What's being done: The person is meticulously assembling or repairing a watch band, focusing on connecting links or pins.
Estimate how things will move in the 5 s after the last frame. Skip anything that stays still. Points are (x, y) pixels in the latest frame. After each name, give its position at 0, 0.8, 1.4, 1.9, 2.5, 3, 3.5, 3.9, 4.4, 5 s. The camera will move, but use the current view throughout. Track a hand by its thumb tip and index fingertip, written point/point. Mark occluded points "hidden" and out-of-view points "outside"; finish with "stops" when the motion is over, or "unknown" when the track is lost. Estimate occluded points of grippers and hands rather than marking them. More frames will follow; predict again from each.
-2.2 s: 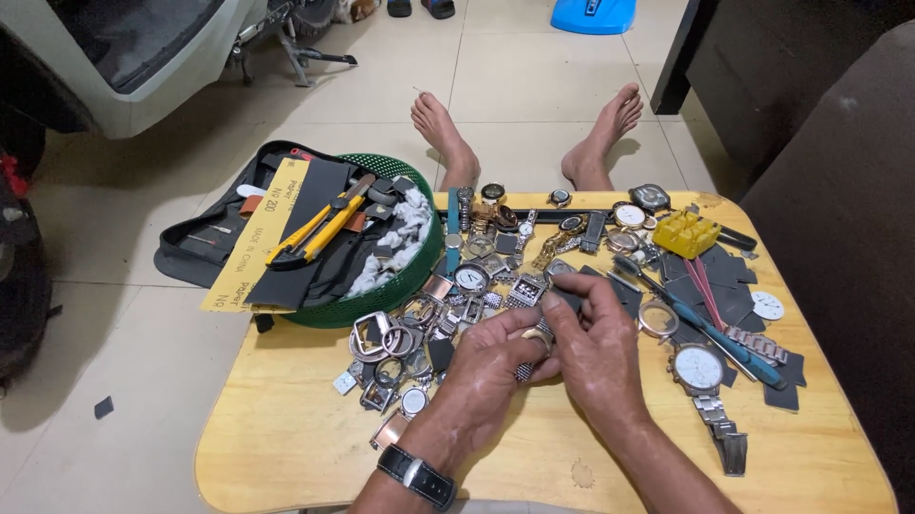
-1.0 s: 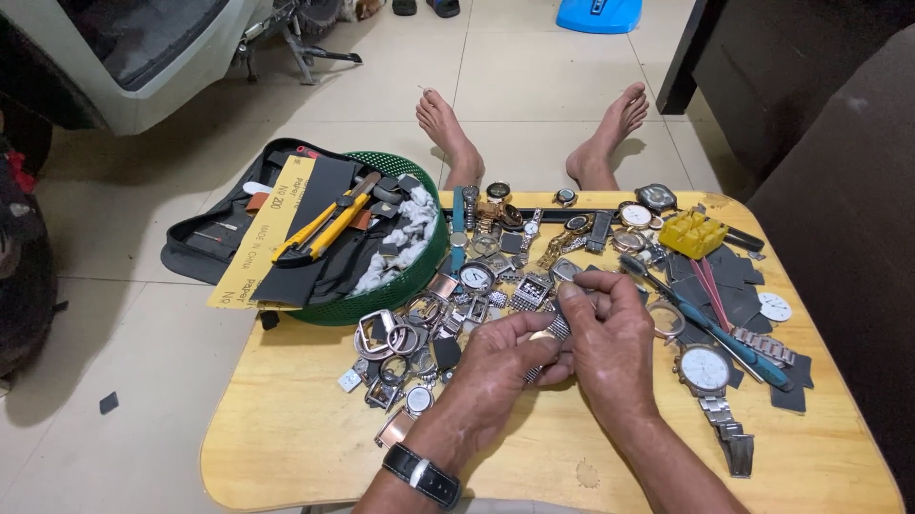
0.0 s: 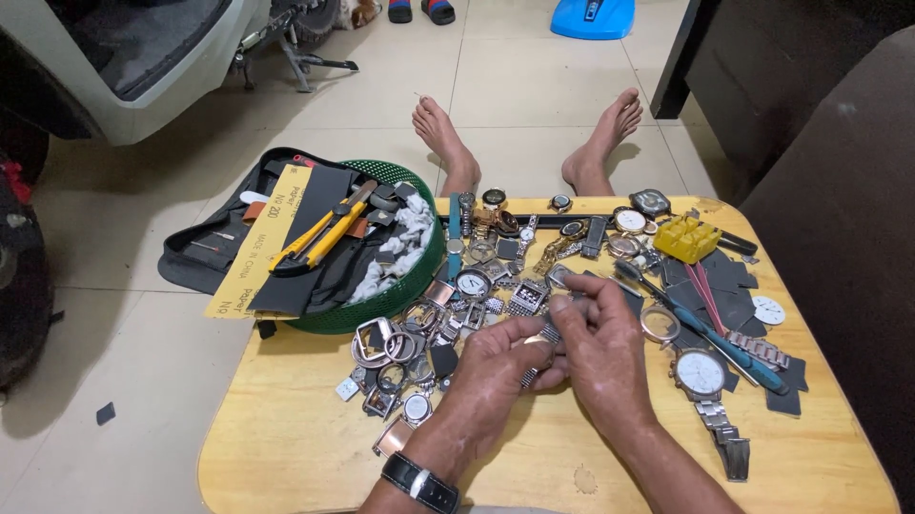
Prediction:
small dark sandpaper piece: (550, 317) (553, 316) (547, 330) (558, 314) (553, 315) (541, 336) (546, 319) (537, 337) (543, 326) (545, 331)
right hand: (555, 305)/(562, 281) (557, 301)/(566, 287) (551, 309)/(565, 278) (566, 298)/(570, 286) (559, 298)/(568, 286) (540, 317)/(553, 286) (548, 306)/(561, 288) (536, 323)/(553, 289) (542, 312)/(551, 300) (545, 315)/(542, 303)

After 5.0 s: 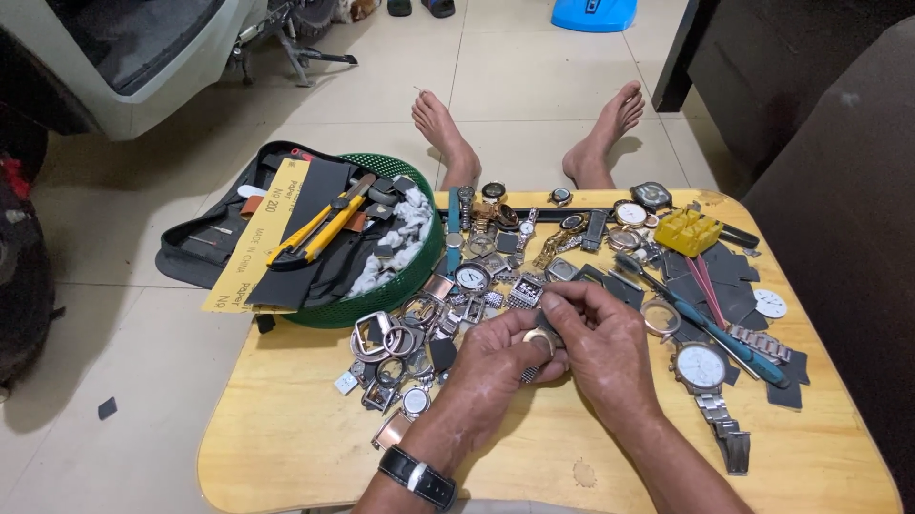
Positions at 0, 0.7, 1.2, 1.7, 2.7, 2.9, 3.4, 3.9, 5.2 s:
small dark sandpaper piece: (546, 324) (544, 321) (549, 318) (539, 331) (553, 312) (537, 329) (555, 310) (562, 308) (550, 319)
right hand: (545, 308)/(543, 296) (547, 304)/(558, 287) (554, 300)/(560, 289) (543, 317)/(555, 287) (559, 297)/(564, 286) (541, 313)/(561, 281) (560, 297)/(574, 276) (567, 293)/(574, 281) (554, 305)/(561, 287)

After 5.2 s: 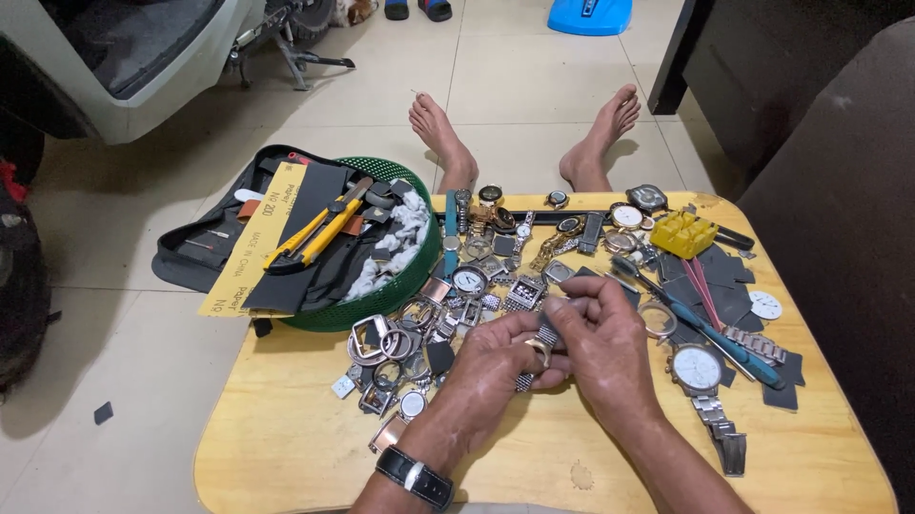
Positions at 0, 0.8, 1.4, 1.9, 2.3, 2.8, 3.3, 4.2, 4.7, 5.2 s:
right hand: (551, 306)/(558, 288) (546, 306)/(558, 286) (553, 296)/(561, 286) (546, 310)/(560, 283) (549, 303)/(565, 282) (544, 313)/(560, 278) (553, 298)/(561, 289) (554, 295)/(560, 286) (539, 319)/(555, 286) (555, 298)/(561, 290)

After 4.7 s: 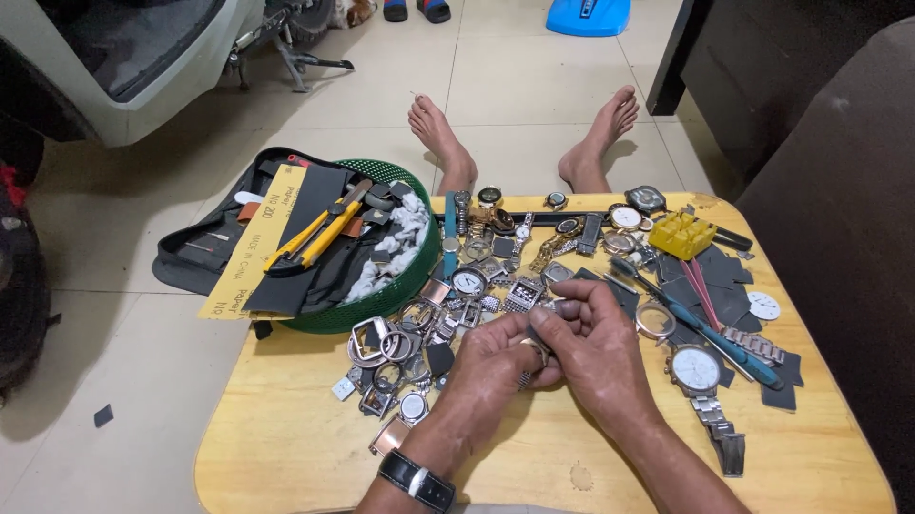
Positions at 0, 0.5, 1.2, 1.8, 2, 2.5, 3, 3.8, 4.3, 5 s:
small dark sandpaper piece: (536, 334) (552, 313) (541, 326) (539, 325) (546, 317) (536, 327) (535, 327) (533, 334) (537, 325) (533, 327)
left hand: (539, 357)/(555, 333) (545, 361)/(560, 341) (552, 335)/(561, 340) (545, 336)/(558, 344) (546, 340)/(564, 343) (540, 343)/(556, 346) (538, 348)/(564, 336) (537, 349)/(557, 322) (549, 341)/(566, 328) (546, 350)/(560, 329)
right hand: (537, 322)/(554, 289) (554, 301)/(559, 292) (545, 313)/(549, 277) (541, 312)/(543, 287) (548, 302)/(550, 295) (539, 316)/(550, 282) stops

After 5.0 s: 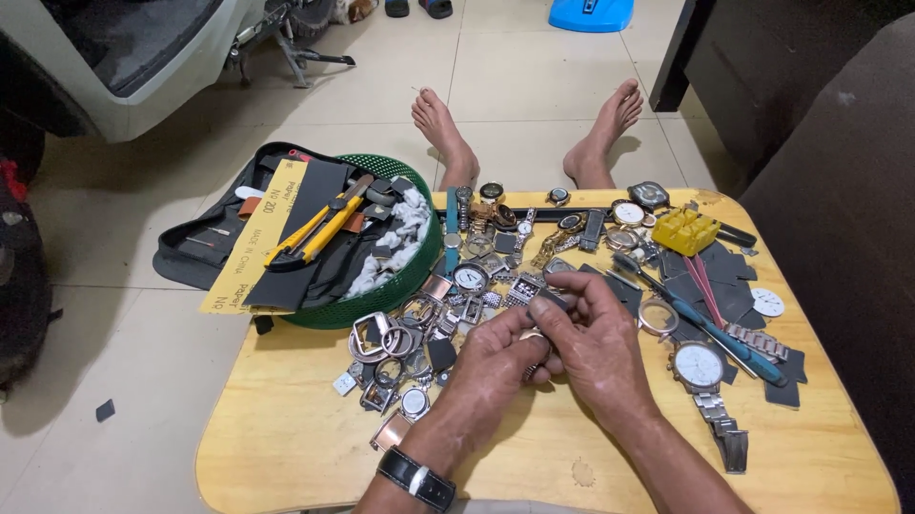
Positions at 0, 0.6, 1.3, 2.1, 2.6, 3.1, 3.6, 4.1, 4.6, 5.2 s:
small dark sandpaper piece: (535, 323) (537, 325) (543, 320) (537, 322) (551, 305) (541, 317) (552, 309) (540, 321) stops
right hand: (538, 309)/(547, 279) (538, 314)/(539, 293) (545, 307)/(557, 274) (539, 314)/(534, 289) (556, 291)/(561, 278) (545, 309)/(549, 271) (557, 301)/(560, 283) (544, 312)/(551, 275) stops

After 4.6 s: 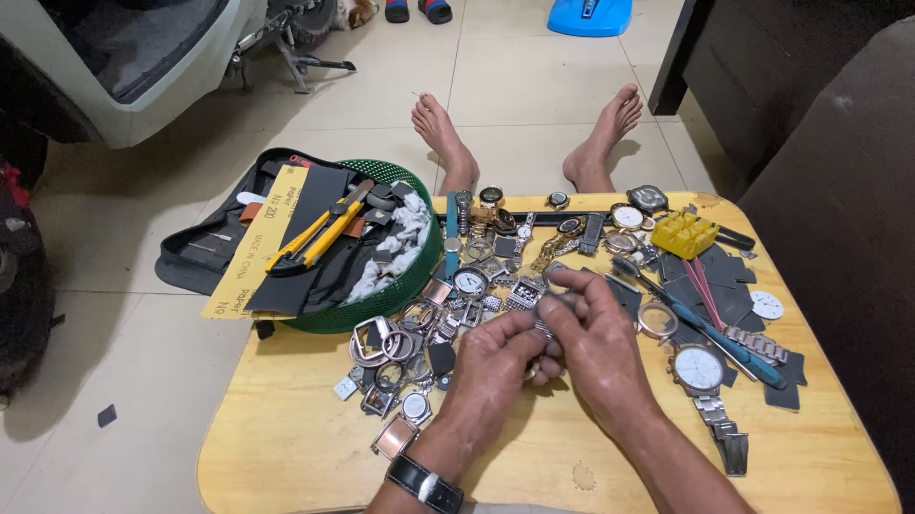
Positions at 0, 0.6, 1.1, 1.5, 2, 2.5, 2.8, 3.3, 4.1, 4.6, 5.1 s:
left hand: (542, 336)/(556, 323) (544, 338)/(559, 336) (546, 343)/(561, 337) (548, 343)/(562, 338) (547, 338)/(561, 340) (551, 344)/(564, 349) (554, 346)/(565, 352) (547, 340)/(561, 328) (552, 356)/(565, 358) (543, 343)/(557, 342) (548, 347)/(560, 337)
right hand: (545, 309)/(549, 276) (545, 310)/(544, 288) (548, 304)/(564, 305) (549, 297)/(563, 285) (547, 306)/(562, 307) (544, 296)/(552, 303) (543, 301)/(553, 305) (546, 306)/(548, 288) (544, 300)/(556, 290) (541, 309)/(545, 294) (547, 301)/(556, 281)

